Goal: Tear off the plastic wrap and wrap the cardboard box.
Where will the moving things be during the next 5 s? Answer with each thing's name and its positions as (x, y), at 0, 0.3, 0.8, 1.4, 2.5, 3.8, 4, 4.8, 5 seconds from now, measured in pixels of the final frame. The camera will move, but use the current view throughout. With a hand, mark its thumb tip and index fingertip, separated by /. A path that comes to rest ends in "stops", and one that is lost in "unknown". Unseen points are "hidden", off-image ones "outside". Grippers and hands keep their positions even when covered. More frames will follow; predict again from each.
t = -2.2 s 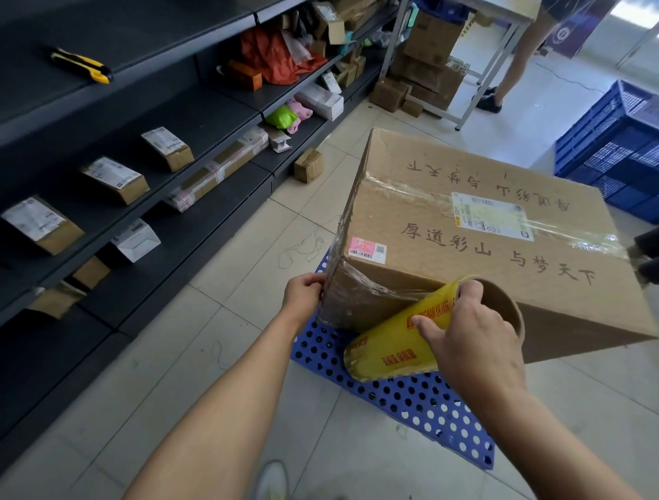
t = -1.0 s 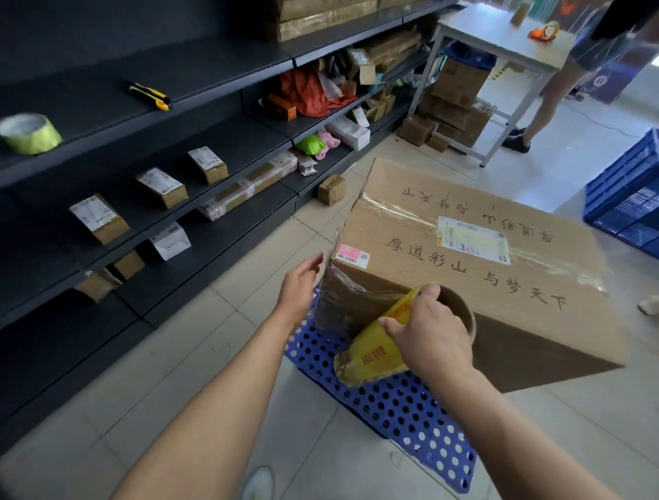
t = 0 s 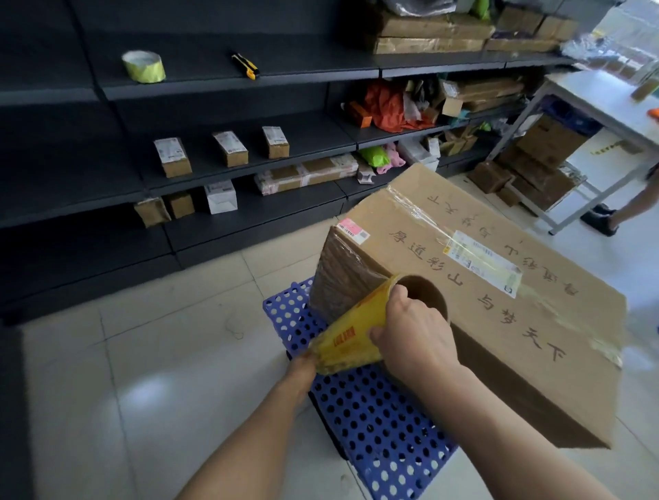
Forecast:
yellow plastic wrap roll: (366, 330) (372, 340) (365, 340) (351, 321) (350, 323) (362, 335) (365, 338) (378, 344) (378, 347)
left hand: (320, 351)/(324, 351) (325, 360)/(338, 367) (317, 317)/(318, 302) (311, 307)/(314, 301) (309, 289)/(302, 283) (315, 358)/(324, 366) (322, 361)/(327, 368) (341, 369)/(342, 371) (344, 371)/(345, 375)
right hand: (377, 315)/(389, 285) (377, 312)/(389, 299) (363, 305)/(381, 297) (345, 294)/(366, 283) (342, 291)/(363, 282) (357, 299)/(366, 290) (355, 302)/(365, 296) (378, 316)/(380, 301) (373, 313)/(375, 296)

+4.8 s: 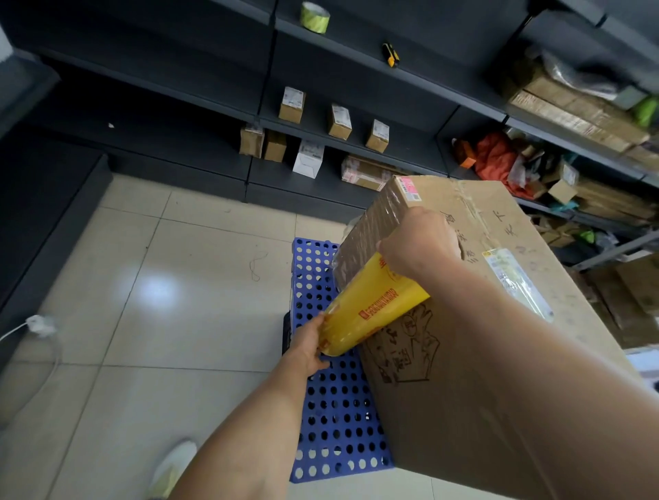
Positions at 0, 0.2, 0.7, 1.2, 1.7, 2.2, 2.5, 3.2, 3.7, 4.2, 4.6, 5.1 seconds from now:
yellow plastic wrap roll: (375, 299) (374, 302) (373, 309) (381, 310) (392, 329) (404, 361) (402, 376) (410, 386) (418, 411) (429, 437) (435, 446) (445, 470)
large cardboard box with handwriting: (486, 325) (486, 325) (486, 325) (486, 325) (486, 325) (486, 325) (486, 325) (486, 325) (467, 311) (464, 314) (465, 314) (465, 307)
left hand: (328, 314)/(327, 323) (330, 319)/(328, 330) (332, 328)/(332, 338) (334, 328)/(335, 341) (343, 325)/(342, 345) (352, 350)/(347, 372) (349, 356)/(344, 380) (346, 372)/(344, 392) (359, 391)/(347, 414) (363, 420)/(352, 432) (360, 421)/(361, 441) (380, 450)/(365, 464)
right hand: (393, 246)/(401, 237) (389, 242)/(399, 231) (398, 252)/(397, 232) (404, 266)/(417, 266) (418, 281)/(428, 274) (438, 315)/(448, 318) (445, 331)/(452, 334) (466, 341)/(477, 343) (497, 377)/(494, 369) (471, 377)/(514, 403) (498, 412)/(517, 410) (507, 445)/(527, 444)

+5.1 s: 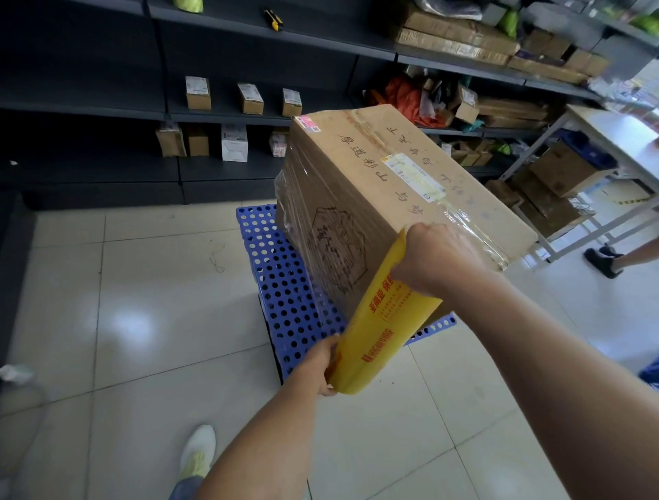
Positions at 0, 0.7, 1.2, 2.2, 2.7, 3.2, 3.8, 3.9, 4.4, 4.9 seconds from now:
yellow plastic wrap roll: (385, 314) (396, 332) (406, 339) (440, 361) (450, 351) (446, 346) (458, 347) (459, 346) (466, 334) (481, 345)
left hand: (346, 333)/(341, 352) (352, 344)/(352, 363) (359, 350)/(368, 363) (378, 363)/(387, 373) (389, 361)/(398, 363) (388, 371)/(389, 368) (395, 362)/(405, 367) (394, 366)/(406, 365) (407, 364)/(407, 371) (432, 367)/(415, 378)
right hand: (401, 260)/(411, 252) (416, 301)/(433, 293) (416, 290)/(437, 283) (451, 320)/(493, 327) (466, 309)/(499, 315) (469, 311)/(492, 314) (490, 325)/(522, 326) (494, 322)/(526, 322) (514, 319)/(527, 314) (519, 328)/(536, 312)

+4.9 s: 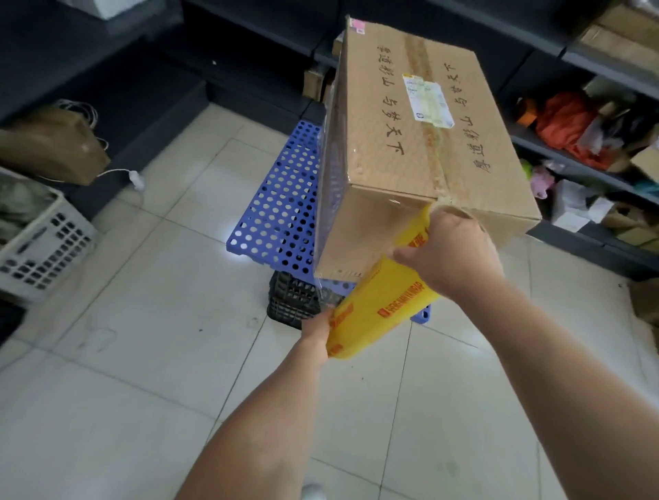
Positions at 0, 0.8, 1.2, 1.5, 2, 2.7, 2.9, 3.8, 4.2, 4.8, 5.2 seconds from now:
yellow plastic wrap roll: (387, 291) (404, 296) (409, 302) (420, 300) (460, 300) (486, 299) (505, 294) (519, 254) (517, 238) (524, 219) (515, 207)
left hand: (342, 302)/(333, 317) (346, 320)/(339, 331) (359, 333)/(352, 337) (359, 327)/(362, 335) (395, 336)/(399, 336) (422, 332)/(409, 342) (433, 336)/(442, 336) (463, 295)/(450, 300) (462, 284)/(460, 278) (481, 278)/(484, 270) (479, 258)/(467, 266)
right hand: (397, 244)/(430, 242) (437, 258)/(446, 225) (419, 254)/(452, 236) (462, 255)/(481, 254) (482, 256)/(503, 238) (547, 267)/(571, 262) (543, 260)/(570, 244) (582, 232)/(612, 216) (563, 217)/(582, 194) (565, 187)/(600, 167) (564, 175)/(587, 158)

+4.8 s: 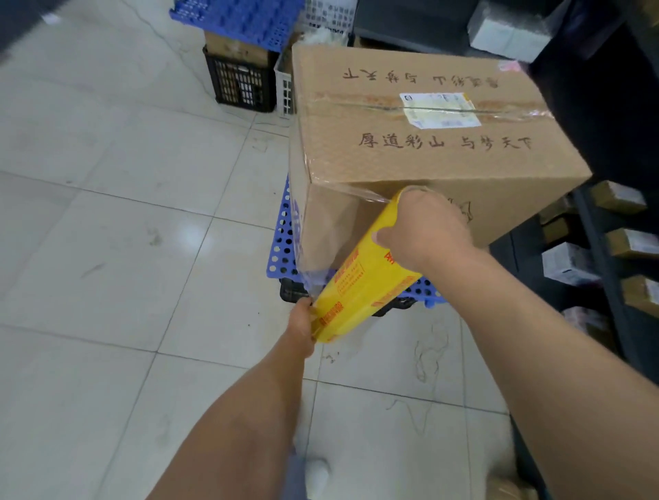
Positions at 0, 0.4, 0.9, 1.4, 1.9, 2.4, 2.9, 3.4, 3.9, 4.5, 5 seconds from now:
yellow plastic wrap roll: (369, 274) (391, 279) (411, 298) (441, 298) (462, 298) (495, 294) (525, 284) (563, 268) (585, 248) (591, 227) (576, 206)
left hand: (311, 296)/(325, 305) (338, 295)/(335, 307) (350, 332)/(341, 340) (380, 324)/(381, 332) (395, 337)/(386, 341) (430, 337)/(413, 357) (449, 329)/(449, 333) (491, 309)/(475, 317) (516, 295)/(511, 297) (522, 276)/(531, 278) (519, 257)/(510, 263)
right hand: (382, 228)/(409, 227) (416, 250)/(442, 248) (435, 267)/(478, 265) (457, 257)/(494, 244) (502, 263)/(532, 246) (545, 257)/(565, 243) (579, 241)/(613, 234) (621, 228)/(635, 206) (635, 189)/(633, 178) (630, 183)/(626, 154) (613, 161)/(605, 134)

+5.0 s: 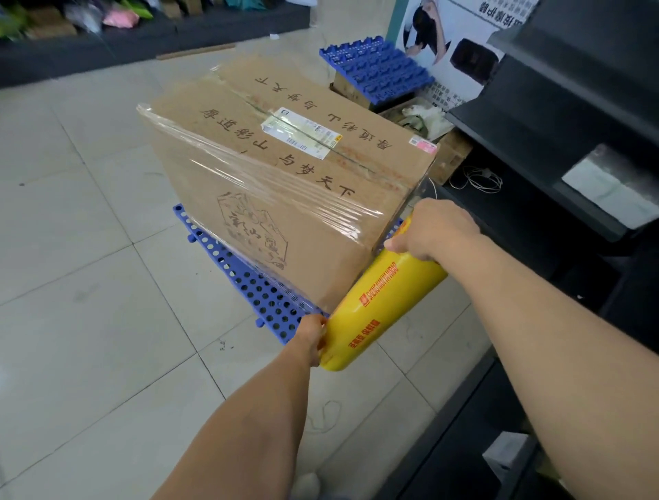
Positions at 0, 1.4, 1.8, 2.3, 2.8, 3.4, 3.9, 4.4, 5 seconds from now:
yellow plastic wrap roll: (383, 297) (395, 272) (393, 276) (395, 274) (412, 264) (441, 248) (454, 234) (461, 206) (447, 175)
large cardboard box with handwriting: (290, 180) (315, 167) (317, 170) (317, 170) (317, 170) (358, 174) (385, 170) (423, 152) (434, 135)
left hand: (326, 321)/(322, 325) (341, 314)/(344, 312) (356, 329)/(356, 329) (364, 322)/(365, 322) (390, 311)/(386, 314) (418, 302)/(424, 298) (431, 281)/(426, 296) (444, 262)/(442, 266) (439, 226)/(433, 238)
right hand: (381, 241)/(415, 224) (398, 255)/(416, 231) (409, 254)/(431, 240) (417, 261)/(440, 247) (453, 247)/(431, 220) (475, 223)/(457, 201) (495, 208)/(472, 182) (502, 176)/(484, 159) (470, 128)/(451, 115)

